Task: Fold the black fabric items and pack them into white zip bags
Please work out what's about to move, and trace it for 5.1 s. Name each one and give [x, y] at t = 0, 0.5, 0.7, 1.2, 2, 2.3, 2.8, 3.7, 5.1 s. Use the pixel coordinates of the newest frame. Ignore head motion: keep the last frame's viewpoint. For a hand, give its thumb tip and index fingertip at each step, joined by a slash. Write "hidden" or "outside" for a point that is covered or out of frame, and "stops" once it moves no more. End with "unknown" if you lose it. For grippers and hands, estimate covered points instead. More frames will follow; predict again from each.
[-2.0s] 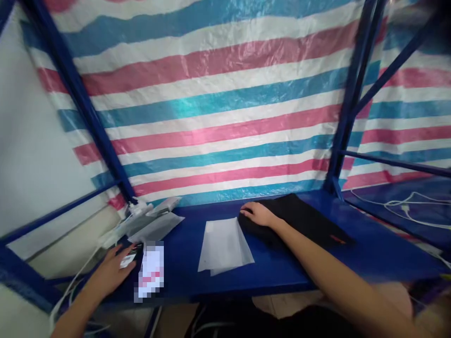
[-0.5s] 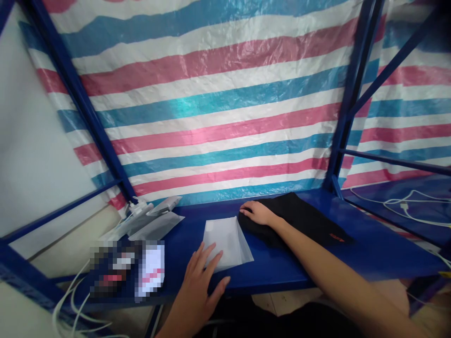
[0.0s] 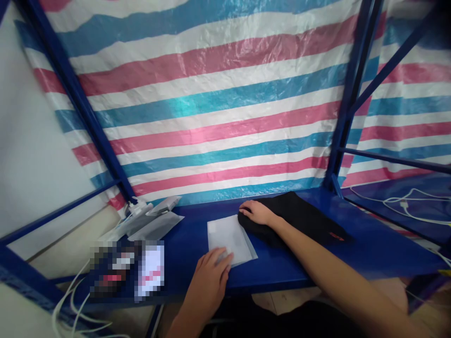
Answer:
frosted white zip bag: [159, 226] [169, 221] [167, 221] [233, 192] [224, 206] stops
black fabric garment: hidden hidden hidden [233, 193] [225, 207] stops
left hand: [227, 269]/[236, 257] [171, 224]/[162, 220] [166, 224]/[163, 223] [224, 192]/[228, 189] [210, 211]/[211, 208] [211, 210]/[212, 208] [223, 215]/[223, 207] [214, 210]/[217, 209] unknown
right hand: [241, 210]/[238, 211] [241, 210]/[238, 211] [241, 210]/[239, 211] [238, 210]/[232, 197] [240, 202]/[234, 202] [243, 201]/[237, 200] [226, 215]/[222, 216] [238, 208]/[231, 206] [238, 208]/[233, 210]

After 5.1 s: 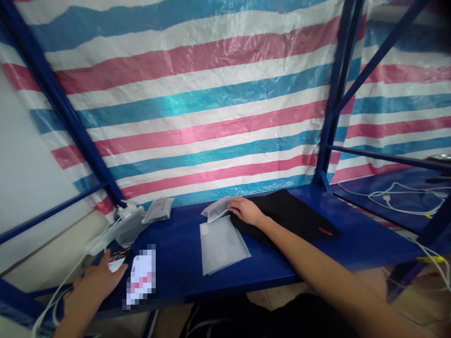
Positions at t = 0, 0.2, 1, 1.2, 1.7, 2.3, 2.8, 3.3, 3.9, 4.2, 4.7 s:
frosted white zip bag: [216, 209] [216, 208] [215, 206] [215, 221] [209, 215] [218, 246] [221, 253] stops
black fabric garment: [217, 209] [217, 209] [215, 204] [217, 221] [227, 201] [240, 192] [235, 205] [224, 205] [236, 219] [232, 220] [241, 217]
right hand: [231, 209]/[226, 211] [231, 207]/[227, 210] [228, 201]/[227, 198] [226, 204]/[228, 202] [229, 198]/[229, 200] [246, 186]/[243, 188] [236, 192]/[235, 197] [242, 184]/[230, 203] [255, 199]/[254, 193] [258, 230]/[249, 218] [251, 190]/[248, 191]

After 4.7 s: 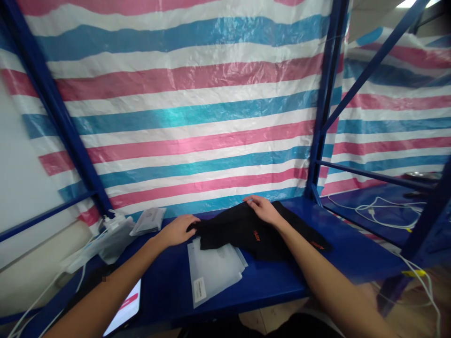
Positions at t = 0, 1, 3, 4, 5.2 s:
frosted white zip bag: [149, 221] [149, 221] hidden [216, 217] [211, 218]
black fabric garment: [236, 230] [281, 216] [280, 227] stops
left hand: [197, 230]/[199, 222] [238, 209]/[238, 203] unknown
right hand: [247, 202]/[243, 203] [305, 162]/[306, 165] [227, 214]/[224, 206] [216, 228]/[214, 227] [222, 217]/[214, 211]

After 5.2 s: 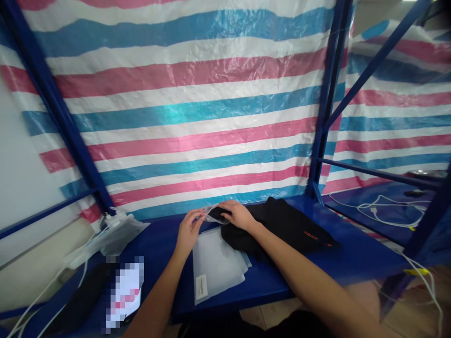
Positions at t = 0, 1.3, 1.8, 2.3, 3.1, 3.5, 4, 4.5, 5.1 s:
frosted white zip bag: [211, 215] [203, 212] [197, 211] [196, 215] [210, 263] stops
black fabric garment: [218, 215] [229, 196] [222, 218] [226, 218] [230, 212] [229, 224] [259, 229] [270, 228] [272, 221]
left hand: [204, 217]/[206, 216] [193, 211]/[193, 214] [191, 208]/[190, 206] [192, 211]/[190, 207] [228, 219]/[228, 207] [229, 215]/[231, 208] [218, 210]/[214, 203] [230, 237]/[234, 237] [232, 199]/[233, 197]
right hand: [223, 215]/[215, 208] [231, 195]/[230, 195] [223, 215]/[222, 215] [227, 208]/[226, 210] [243, 188]/[223, 203] [238, 192]/[225, 213] [282, 220]/[272, 207] [308, 248]/[302, 249] [318, 189]/[315, 185]

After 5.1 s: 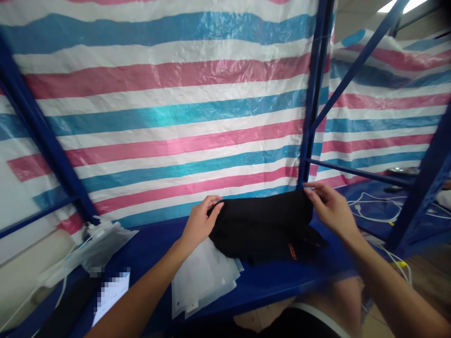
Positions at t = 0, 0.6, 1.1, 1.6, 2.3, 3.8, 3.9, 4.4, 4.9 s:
stack of empty white zip bags: [209, 280] [209, 280] [202, 276] [170, 240] [173, 244] [180, 282] stops
frosted white zip bag: [106, 248] [106, 248] [106, 248] [106, 248] [106, 248] [114, 242] [122, 239] [168, 224] [183, 220]
black fabric garment: [262, 225] [268, 237] stops
black fabric garment: hidden hidden hidden hidden hidden hidden hidden [173, 223] [188, 219]
left hand: [223, 204]/[224, 202] [217, 217]/[211, 222] [199, 253]/[195, 248] [160, 237]/[148, 243] [162, 245]/[153, 237] [128, 239]/[115, 241] [131, 239]/[121, 240] [179, 232]/[176, 219] [195, 215]/[192, 210]
right hand: [306, 191]/[303, 187] [270, 184]/[274, 185] [216, 194]/[219, 196] [198, 233]/[197, 209] [196, 233]/[196, 224] [204, 216]/[205, 218] [203, 216]/[205, 219] [204, 221]/[206, 217] [206, 218]/[206, 211]

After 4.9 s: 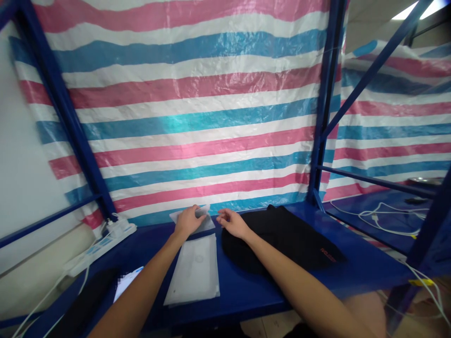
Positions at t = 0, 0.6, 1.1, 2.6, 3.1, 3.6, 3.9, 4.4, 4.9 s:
frosted white zip bag: [194, 220] [197, 226] [208, 223] [209, 221] [199, 227] [198, 266] [199, 269] [195, 277] [195, 277]
black fabric garment: [198, 220] hidden hidden [207, 221] [219, 236] [226, 211] [219, 218] [211, 231] [239, 230]
left hand: [205, 216]/[202, 211] [218, 222]/[223, 223] [211, 224]/[213, 227] [201, 208]/[204, 206] [184, 213]/[185, 227] [194, 249]/[197, 235] [210, 264]/[213, 247] [200, 213]/[200, 210] [210, 230]/[216, 236]
right hand: [216, 219]/[216, 213] [220, 222]/[219, 224] [221, 221]/[218, 224] [212, 228]/[211, 221] [217, 228]/[219, 229] [230, 208]/[224, 214] [224, 207]/[219, 209] [227, 245]/[215, 231] unknown

